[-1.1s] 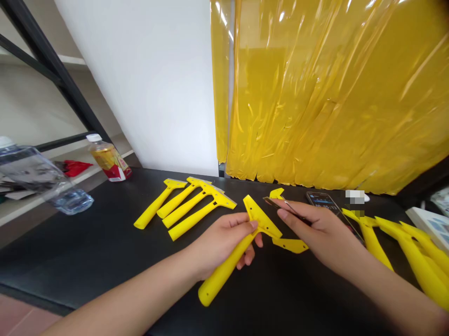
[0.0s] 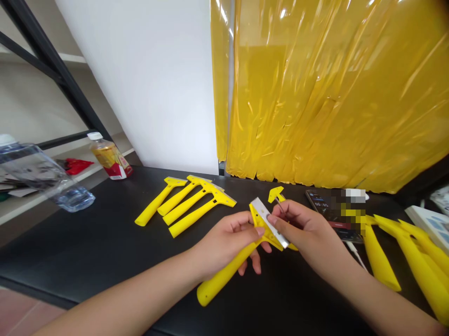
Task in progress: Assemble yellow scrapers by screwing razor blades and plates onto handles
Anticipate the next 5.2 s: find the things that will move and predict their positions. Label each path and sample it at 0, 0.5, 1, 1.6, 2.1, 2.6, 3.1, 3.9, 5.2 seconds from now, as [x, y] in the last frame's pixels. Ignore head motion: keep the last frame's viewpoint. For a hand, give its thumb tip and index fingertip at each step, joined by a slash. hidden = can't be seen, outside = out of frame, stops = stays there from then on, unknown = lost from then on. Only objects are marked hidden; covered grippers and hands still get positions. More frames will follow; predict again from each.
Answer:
yellow scraper handle: [235, 259] [232, 265] [222, 246] [219, 242] [232, 262] [235, 267] [236, 260] [232, 262] [231, 264]
yellow clamping plate: [292, 246] [289, 244] [287, 243] [284, 243] [266, 219] [256, 214] [261, 214] [264, 209] [258, 216]
steel razor blade: [270, 222] [267, 229] [251, 207] [245, 202] [263, 225] [248, 224] [257, 219] [262, 220] [253, 218]
small screwdriver with dark red handle: [286, 213] [277, 221] [296, 227] [290, 225] [288, 208] [274, 213] [279, 209] [283, 205] [274, 212]
left hand: [270, 227]/[269, 232] [268, 222]/[263, 238] [249, 200]/[244, 220] [245, 198]/[240, 217] [259, 213]/[257, 232] [265, 220]/[259, 244] [261, 216]/[258, 229] [262, 214]/[258, 235] [252, 212]/[254, 238]
right hand: [267, 216]/[274, 225] [264, 223]/[274, 234] [295, 239]/[292, 236] [287, 240]/[290, 243] [270, 217]/[271, 222] [258, 220]/[267, 224] [268, 212]/[269, 221] [272, 209]/[270, 218] [263, 215]/[267, 225]

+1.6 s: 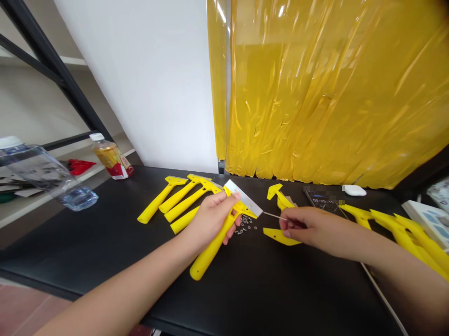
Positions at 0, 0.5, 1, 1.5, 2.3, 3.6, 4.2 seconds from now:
yellow scraper handle: [219, 236] [231, 255] [234, 259] [235, 252] [232, 255] stops
yellow clamping plate: [282, 237] [263, 213] [254, 209] [259, 209] [262, 204] [256, 211] [257, 216]
steel razor blade: [244, 198] [261, 219] [247, 218] [255, 214] [260, 214] [252, 213] [259, 207]
small screwdriver with dark red handle: [288, 220] [284, 202] [271, 208] [276, 204] [280, 200] [271, 207] [273, 208]
left hand: [244, 194]/[239, 212] [257, 208]/[256, 226] [263, 214]/[258, 237] [259, 211]/[256, 224] [260, 209]/[257, 229] [250, 207]/[252, 232] [265, 219]/[258, 226]
right hand: [285, 234]/[288, 238] [267, 211]/[269, 217] [256, 215]/[265, 219] [266, 207]/[267, 217] [270, 204]/[268, 213] [261, 210]/[265, 220] [261, 215]/[269, 221]

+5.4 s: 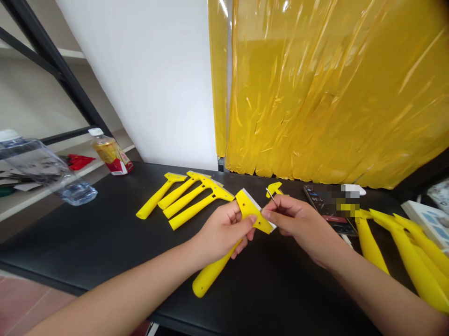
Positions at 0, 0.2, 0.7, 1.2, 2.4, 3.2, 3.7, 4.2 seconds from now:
yellow scraper handle: [227, 254] [226, 250] [229, 221] [227, 230] [220, 224] [227, 234] [223, 239] [215, 225]
yellow clamping plate: [253, 213] [252, 209] [259, 205] [246, 199] [234, 190] [247, 204] [244, 203] [225, 186]
steel razor blade: [258, 208] [257, 204] [264, 197] [247, 190] [235, 181] [249, 194] [245, 195] [225, 178]
small screwdriver with dark red handle: [276, 205] [285, 198] [284, 204] [292, 202] [266, 227] [293, 215] [293, 218] [275, 204]
left hand: [260, 216]/[253, 224] [258, 214]/[251, 225] [255, 220]/[250, 191] [251, 199]/[247, 210] [237, 190]/[234, 205] [249, 204]/[247, 214] [251, 205]/[243, 224] [230, 186]/[228, 207]
right hand: [262, 211]/[266, 220] [265, 206]/[269, 216] [266, 210]/[269, 219] [268, 203]/[273, 222] [263, 227]/[264, 231] [272, 208]/[271, 216] [272, 209]/[268, 215] [272, 209]/[276, 207]

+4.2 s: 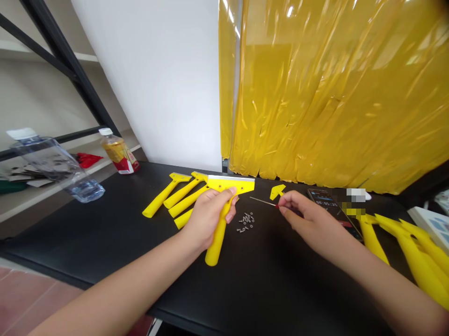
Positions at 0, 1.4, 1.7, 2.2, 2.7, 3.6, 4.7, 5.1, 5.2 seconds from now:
yellow scraper handle: [221, 224] [221, 225] [221, 225] [221, 226] [225, 243] [224, 247] stops
yellow clamping plate: [232, 187] [233, 188] [233, 188] [233, 189] [245, 207] stops
steel razor blade: [232, 178] [233, 180] [233, 180] [234, 180] [247, 200] stops
small screwdriver with dark red handle: [279, 206] [273, 216] [275, 216] [277, 217] [300, 205] [296, 208] [294, 213] [300, 208] [298, 207]
left hand: [236, 187]/[234, 207] [238, 188]/[235, 206] [239, 189]/[236, 205] [239, 191]/[235, 207] [250, 209]/[243, 220] [250, 210]/[245, 220] [257, 213]/[246, 224] stops
right hand: [277, 210]/[280, 209] [268, 219]/[267, 221] [270, 219]/[268, 222] [272, 221]/[269, 223] [300, 209]/[299, 204] [296, 213]/[294, 207] [294, 219]/[292, 213] [303, 207]/[300, 206] [302, 206]/[300, 205]

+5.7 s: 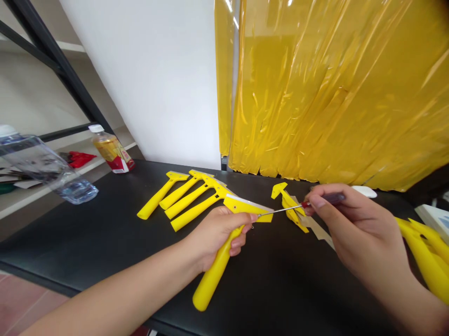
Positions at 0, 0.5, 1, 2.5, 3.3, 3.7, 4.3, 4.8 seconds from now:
yellow scraper handle: [224, 252] [224, 252] [223, 253] [220, 239] [219, 235] stops
yellow clamping plate: [248, 210] [248, 210] [247, 211] [237, 201] [235, 197] stops
steel razor blade: [250, 203] [250, 203] [250, 204] [239, 193] [237, 188] stops
small screwdriver with dark red handle: [306, 203] [305, 216] [305, 233] [295, 227] [291, 220] [289, 222] [288, 223] [285, 220]
small silver screw: [258, 217] [258, 218] [258, 219] [250, 205] [248, 201] stops
left hand: [258, 217]/[246, 231] [259, 217]/[247, 230] [259, 218]/[246, 233] [251, 206]/[235, 233] [247, 203]/[233, 230] [247, 203]/[232, 230] [248, 203]/[233, 230] [247, 201]/[233, 226]
right hand: [310, 201]/[309, 199] [308, 217]/[305, 216] [309, 237]/[304, 243] [295, 235]/[301, 234] [290, 230]/[298, 233] [289, 229]/[298, 235] [290, 230]/[300, 236] [286, 228]/[291, 232]

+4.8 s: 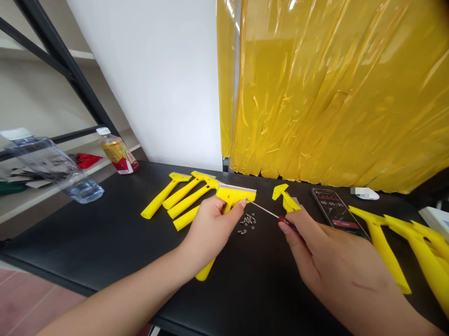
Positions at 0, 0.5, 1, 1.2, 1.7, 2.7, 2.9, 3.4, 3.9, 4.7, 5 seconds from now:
yellow scraper handle: [220, 231] [221, 229] [221, 218] [220, 221] [245, 262] [241, 242] [226, 227] [222, 213] [225, 220] stops
yellow clamping plate: [236, 196] [237, 194] [236, 186] [235, 183] [283, 251] [273, 229] [254, 202] [238, 181] [243, 191] stops
steel razor blade: [238, 188] [239, 187] [238, 177] [236, 174] [290, 243] [279, 222] [256, 193] [239, 172] [245, 182] stops
small screwdriver with dark red handle: [284, 220] [278, 223] [265, 238] [262, 242] [291, 219] [294, 215] [289, 207] [291, 203] [267, 232] [278, 227] [280, 225]
small silver screw: [248, 201] [247, 195] [248, 189] [247, 186] [289, 266] [279, 242] [262, 208] [249, 184] [252, 194] stops
left hand: [247, 201]/[234, 226] [242, 198]/[234, 221] [239, 190]/[237, 196] [235, 185]/[238, 197] [277, 248]/[277, 252] [265, 225]/[258, 219] [249, 200]/[243, 202] [231, 183]/[229, 187] [236, 190]/[237, 191] [236, 190]/[235, 194] [238, 192]/[236, 194]
right hand: [285, 228]/[291, 232] [278, 221]/[278, 239] [262, 235]/[253, 233] [260, 236]/[257, 241] [267, 217]/[266, 229] [279, 215]/[267, 228] [286, 203]/[278, 208] [286, 206]/[286, 203] [263, 237]/[257, 233] [273, 232]/[267, 228] [273, 228]/[269, 229]

